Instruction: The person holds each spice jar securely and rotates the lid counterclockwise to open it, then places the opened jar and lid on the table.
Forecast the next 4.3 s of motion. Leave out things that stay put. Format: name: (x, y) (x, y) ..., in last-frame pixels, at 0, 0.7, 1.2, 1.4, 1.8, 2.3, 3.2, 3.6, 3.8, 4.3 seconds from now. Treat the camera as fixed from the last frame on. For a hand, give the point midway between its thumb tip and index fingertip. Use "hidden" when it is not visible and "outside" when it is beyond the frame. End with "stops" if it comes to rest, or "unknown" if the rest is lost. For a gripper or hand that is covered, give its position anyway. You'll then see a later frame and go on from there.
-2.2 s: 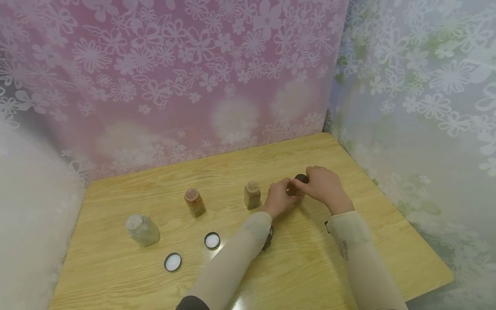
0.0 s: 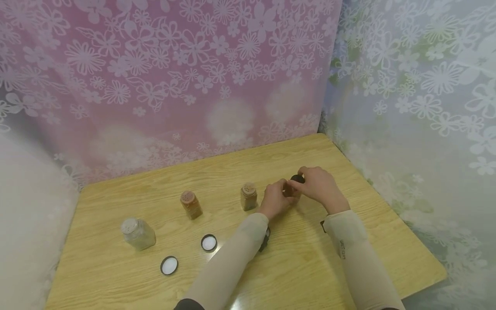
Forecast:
black jar lid with white liner: (298, 180) (298, 181) (298, 182) (299, 182) (305, 185) (309, 197) (305, 215) stops
right hand: (299, 180) (299, 180) (300, 180) (301, 181) (306, 184) (311, 198) (313, 219) (313, 222) stops

